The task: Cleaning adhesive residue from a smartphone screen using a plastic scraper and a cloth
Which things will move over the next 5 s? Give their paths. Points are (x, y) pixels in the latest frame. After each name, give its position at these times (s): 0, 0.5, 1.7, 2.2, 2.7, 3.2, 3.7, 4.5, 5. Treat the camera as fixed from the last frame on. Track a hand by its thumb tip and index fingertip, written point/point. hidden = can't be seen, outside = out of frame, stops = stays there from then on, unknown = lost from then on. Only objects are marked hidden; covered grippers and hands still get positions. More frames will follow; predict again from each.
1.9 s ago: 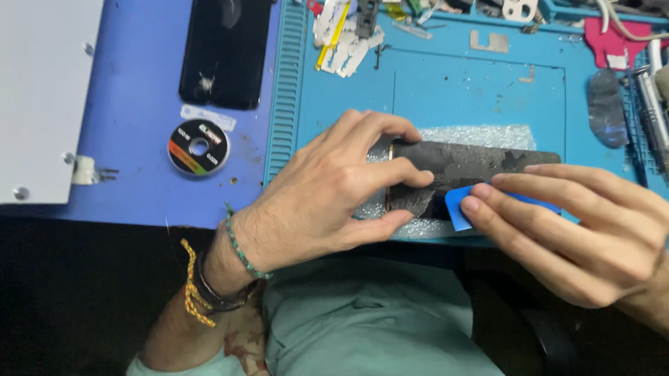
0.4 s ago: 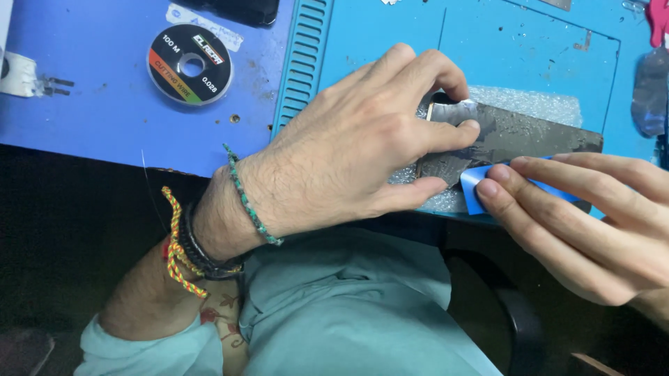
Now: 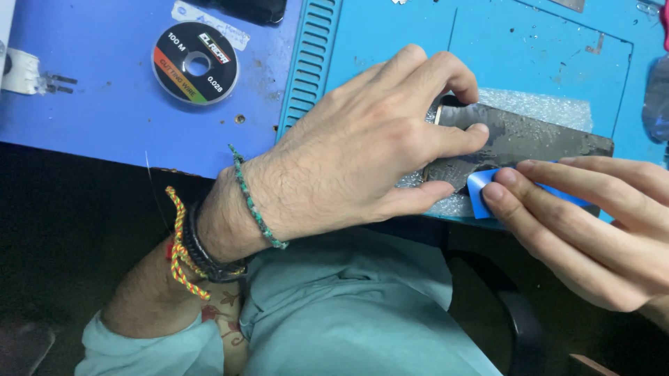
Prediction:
blue plastic scraper card: (524, 190) (534, 189) (529, 183) (534, 183) (543, 175) (534, 179) (523, 182) (530, 183) (525, 180)
left hand: (453, 195)/(470, 141) (452, 192)/(476, 137) (452, 192)/(479, 135) (453, 192)/(482, 134) (454, 193)/(483, 135) (451, 192)/(474, 139) (451, 194)/(470, 139) (450, 193)/(465, 140) (450, 193)/(474, 136)
right hand: (519, 215)/(489, 188) (532, 256)/(493, 186) (524, 223)/(491, 181) (527, 223)/(496, 180) (546, 314)/(499, 177) (542, 281)/(500, 181) (527, 236)/(489, 185) (538, 258)/(497, 185) (540, 317)/(494, 182)

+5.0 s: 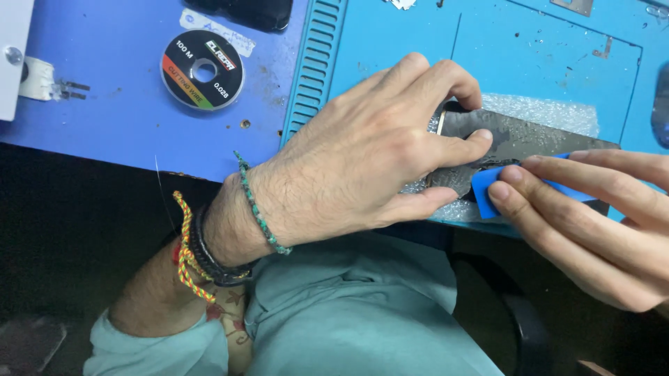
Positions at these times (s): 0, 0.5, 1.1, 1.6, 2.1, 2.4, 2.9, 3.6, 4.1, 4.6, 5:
right hand: (543, 325)/(497, 188) (529, 235)/(492, 191) (527, 237)/(491, 193) (537, 233)/(494, 195) (530, 228)/(492, 193) (533, 286)/(496, 191) (521, 226)/(488, 191) (528, 245)/(494, 195) (528, 222)/(494, 190) (519, 226)/(487, 188) (531, 227)/(495, 189)

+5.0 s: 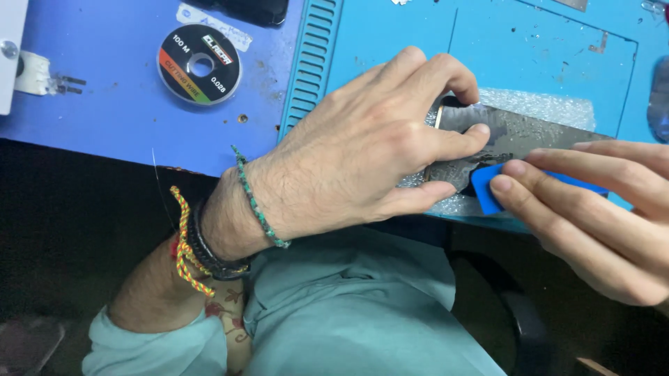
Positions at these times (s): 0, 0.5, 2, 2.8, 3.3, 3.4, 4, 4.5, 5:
blue plastic scraper card: (531, 184) (530, 180) (535, 174) (536, 176) (536, 174) (531, 171) stops
right hand: (530, 219)/(494, 181) (527, 215)/(493, 181) (537, 241)/(497, 176) (539, 208)/(496, 178) (543, 204)/(498, 176) (538, 203)/(495, 176) (535, 216)/(497, 172) (542, 209)/(496, 174) (539, 203)/(494, 175)

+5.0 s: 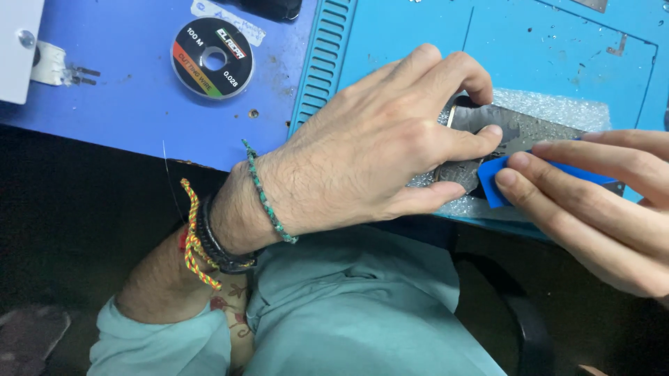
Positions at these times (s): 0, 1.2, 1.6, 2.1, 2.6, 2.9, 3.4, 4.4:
blue plastic scraper card: (538, 173) (536, 171) (535, 175) (539, 176) (537, 182) (531, 182) (541, 187) (536, 188)
right hand: (548, 206)/(503, 177) (531, 202)/(498, 174) (532, 206)/(497, 177) (550, 208)/(505, 179) (538, 212)/(499, 189) (528, 211)/(496, 185) (541, 303)/(503, 188) (539, 225)/(497, 192)

